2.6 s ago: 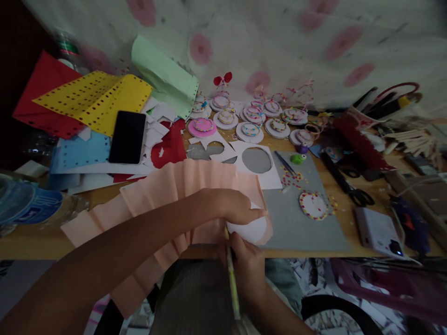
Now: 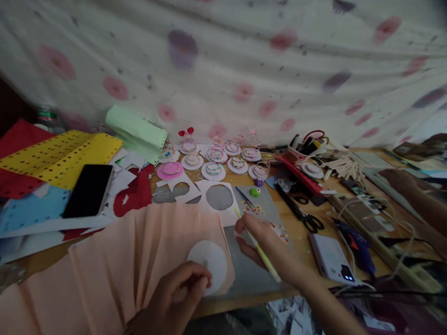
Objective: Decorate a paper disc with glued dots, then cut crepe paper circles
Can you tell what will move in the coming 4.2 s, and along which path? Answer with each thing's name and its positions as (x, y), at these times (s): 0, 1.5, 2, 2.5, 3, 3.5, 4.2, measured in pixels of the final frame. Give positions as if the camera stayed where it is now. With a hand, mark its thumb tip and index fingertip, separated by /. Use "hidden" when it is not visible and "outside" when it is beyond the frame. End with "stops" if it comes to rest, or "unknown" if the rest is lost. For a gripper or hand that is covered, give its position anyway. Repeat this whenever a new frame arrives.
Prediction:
peach pleated crepe paper: (129, 261) (129, 261) (129, 259) (129, 258) (128, 257) (128, 256) (126, 271)
white paper disc: (207, 266) (207, 266) (207, 266) (208, 269) (212, 278) (210, 203) (190, 197)
yellow-green pen: (258, 248) hidden (292, 207) (285, 207) stops

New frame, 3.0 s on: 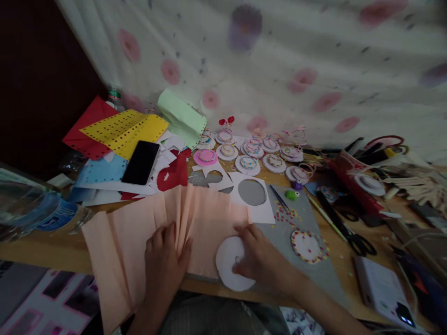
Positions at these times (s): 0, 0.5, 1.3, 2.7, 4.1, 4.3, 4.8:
peach pleated crepe paper: (169, 223) (170, 222) (170, 234) (201, 210) (195, 210) (194, 209) (200, 210)
white paper disc: (236, 263) (245, 193) (225, 183) hidden hidden hidden hidden
black-handled scissors: (352, 238) (352, 238) (352, 238) (352, 238) hidden (347, 271) (306, 238)
left hand: (186, 237)/(174, 224) (183, 240)/(177, 226) (171, 254)/(171, 238) (237, 257)/(240, 248) (241, 254)/(241, 252) (235, 255)/(235, 246) (211, 226)/(228, 227)
right hand: (242, 267)/(236, 232) (242, 191)/(250, 188) (230, 230)/(236, 235) (329, 264)/(311, 254) unknown

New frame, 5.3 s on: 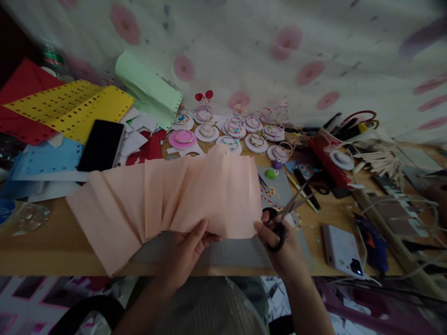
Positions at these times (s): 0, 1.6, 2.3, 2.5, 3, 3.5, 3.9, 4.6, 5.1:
black-handled scissors: (281, 217) hidden (242, 262) (242, 261) (242, 265) (261, 280) (230, 276) (229, 274) (225, 274)
left hand: (211, 222)/(212, 223) (225, 224)/(225, 224) (231, 228)/(230, 233) (230, 229)/(231, 233) (226, 225)/(223, 229) (201, 226)/(204, 236) (189, 233)/(189, 249) (190, 230)/(190, 248) (192, 233)/(193, 248)

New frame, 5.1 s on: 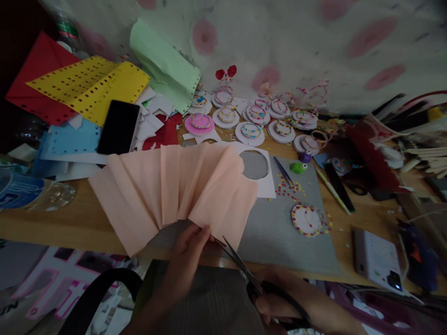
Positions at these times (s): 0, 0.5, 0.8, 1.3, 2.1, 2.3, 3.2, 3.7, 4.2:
left hand: (209, 224)/(210, 239) (216, 230)/(211, 247) (219, 231)/(216, 246) (218, 235)/(215, 252) (219, 233)/(216, 246) (218, 234)/(216, 246) (216, 230)/(216, 244) (216, 228)/(218, 240) (221, 232)/(218, 244)
right hand: (254, 308)/(262, 320) (250, 301)/(253, 308) (247, 305)/(249, 308) (257, 308)/(262, 322) (257, 306)/(268, 325) (259, 306)/(267, 322) (252, 308)/(273, 319) (256, 320)/(279, 324) (267, 312)/(279, 330)

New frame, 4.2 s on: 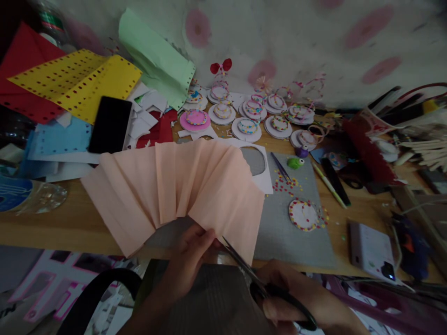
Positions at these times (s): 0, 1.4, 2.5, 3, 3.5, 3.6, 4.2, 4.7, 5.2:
peach pleated crepe paper: (172, 183) (171, 183) (172, 183) (171, 184) (165, 185) (164, 186) (170, 193) (171, 188) (173, 189)
black-handled scissors: (254, 275) (255, 283) (253, 280) (251, 283) (282, 249) (284, 238) (296, 219) (294, 205) (309, 203)
left hand: (217, 230)/(215, 242) (217, 229)/(216, 234) (214, 225)/(214, 230) (218, 225)/(215, 228) (205, 224)/(205, 225) (201, 227)/(201, 225) unknown
right hand: (264, 309)/(276, 324) (256, 315)/outside (250, 313)/(278, 325) (251, 327)/(265, 326) (271, 275)/(250, 270) (272, 261)/(254, 255) (262, 230)/(268, 225) (262, 217)/(268, 215) (272, 217)/(277, 215)

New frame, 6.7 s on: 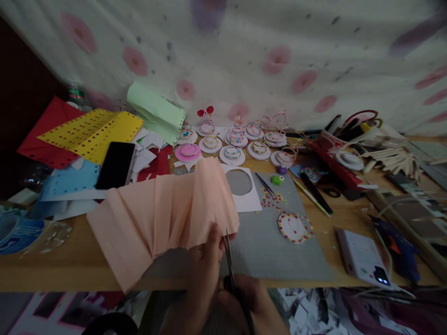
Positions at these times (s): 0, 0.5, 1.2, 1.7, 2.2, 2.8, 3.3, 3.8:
peach pleated crepe paper: (166, 214) (165, 214) (163, 217) (168, 223) (168, 224) (164, 225) (162, 222) (158, 218)
black-handled scissors: (231, 274) (231, 269) (260, 223) (246, 179) (229, 187) (230, 190) stops
left hand: (217, 222)/(224, 223) (222, 223)/(230, 232) (215, 237)/(223, 232) (185, 174)/(178, 159) (181, 188)/(176, 186) (217, 202)/(218, 194) (208, 188)/(207, 193) (204, 189)/(197, 196)
right hand: (213, 301)/(229, 310) (211, 293)/(224, 301) (234, 229)/(240, 229) (225, 199)/(232, 196) (215, 199)/(221, 196) (216, 196)/(223, 195) (214, 201)/(222, 198) (213, 203)/(221, 201)

